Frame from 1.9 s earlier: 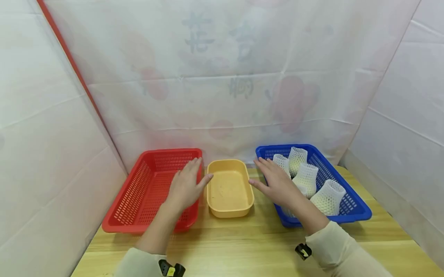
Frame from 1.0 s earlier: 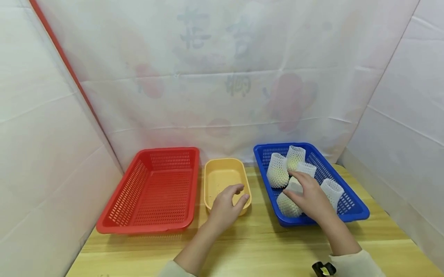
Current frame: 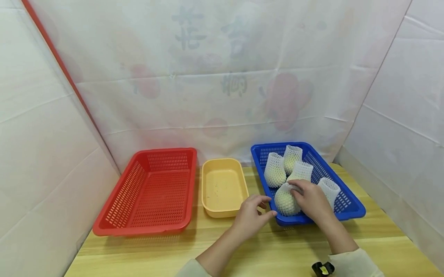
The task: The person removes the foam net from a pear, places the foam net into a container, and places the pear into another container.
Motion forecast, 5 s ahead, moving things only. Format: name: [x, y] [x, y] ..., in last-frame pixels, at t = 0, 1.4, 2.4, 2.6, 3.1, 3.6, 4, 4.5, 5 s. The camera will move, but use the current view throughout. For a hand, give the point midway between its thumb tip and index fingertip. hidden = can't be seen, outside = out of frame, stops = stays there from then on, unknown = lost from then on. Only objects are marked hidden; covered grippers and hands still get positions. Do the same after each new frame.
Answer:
yellow pear: [287, 202] [263, 205] [237, 222] [235, 224] [231, 226] [231, 234] [228, 242] stops
white foam net: [287, 199] [263, 201] [237, 218] [235, 218] [232, 222] [231, 230] [228, 237] stops
left hand: [279, 209] [261, 209] [235, 224] [232, 226] [234, 221] [233, 228] [232, 237] [233, 236] [233, 225]
right hand: [295, 189] [267, 189] [241, 211] [239, 213] [235, 216] [230, 223] [227, 231] [228, 229] [234, 226]

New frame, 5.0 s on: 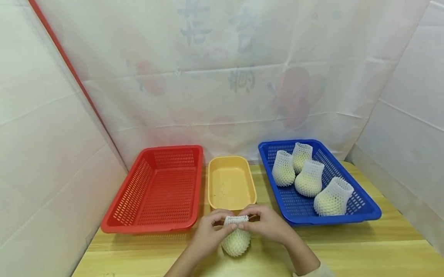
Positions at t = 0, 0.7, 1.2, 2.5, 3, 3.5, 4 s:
white foam net: [236, 235] [235, 232] [235, 232] [237, 228] [236, 228] [236, 226] [236, 224]

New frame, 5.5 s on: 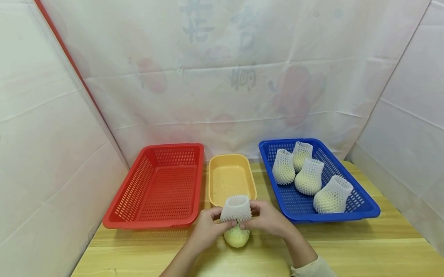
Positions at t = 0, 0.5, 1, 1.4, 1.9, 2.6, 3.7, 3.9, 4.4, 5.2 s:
white foam net: [237, 213] [236, 209] [235, 203] [234, 195] [233, 188] [228, 181] [236, 188] [235, 191] [231, 195] [232, 193]
left hand: [238, 223] [238, 220] [236, 216] [237, 208] [233, 193] [229, 186] [233, 195] [236, 202] [238, 207] [239, 205]
right hand: [241, 220] [241, 218] [241, 214] [240, 205] [241, 195] [246, 181] [249, 184] [246, 188] [241, 194] [236, 205]

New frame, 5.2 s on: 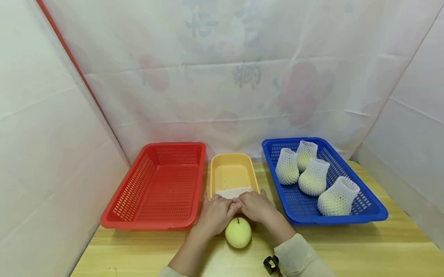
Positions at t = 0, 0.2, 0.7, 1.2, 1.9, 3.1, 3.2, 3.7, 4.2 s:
yellow pear: [238, 232] [238, 232] [238, 232] [238, 234] [240, 225] [236, 209] [235, 208] [236, 203] [229, 196]
left hand: [240, 206] [241, 205] [241, 205] [237, 200] [243, 203] [245, 206] [244, 206] [242, 202] [232, 192]
right hand: [238, 206] [237, 203] [243, 199] [240, 227] [242, 215] [241, 204] [240, 204] [238, 200] [238, 193]

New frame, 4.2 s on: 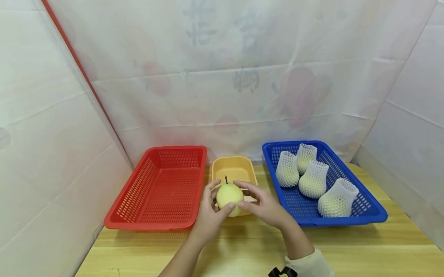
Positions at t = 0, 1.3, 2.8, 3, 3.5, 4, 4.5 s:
yellow pear: [230, 198] [177, 204] [180, 210] [180, 210] [182, 211] stops
left hand: [232, 194] [185, 201] [186, 212] [189, 211] [189, 209] [194, 201] [236, 199]
right hand: [238, 195] [183, 204] [187, 215] [187, 215] [200, 210] [275, 181] [336, 171]

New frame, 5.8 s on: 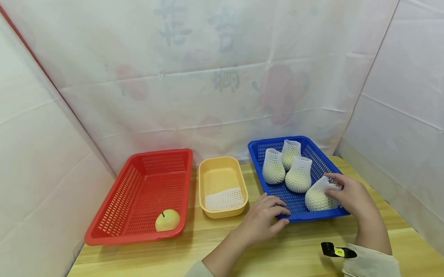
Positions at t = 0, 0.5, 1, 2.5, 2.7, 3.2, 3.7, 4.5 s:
pear wrapped in white foam net: [322, 195] [318, 192] [304, 188] [237, 231] stops
left hand: [295, 222] [294, 220] [288, 204] [249, 231] [247, 233] [241, 224] stops
right hand: [329, 184] [327, 177] [315, 174] [236, 218] [235, 221] [236, 221] [242, 225] [242, 227]

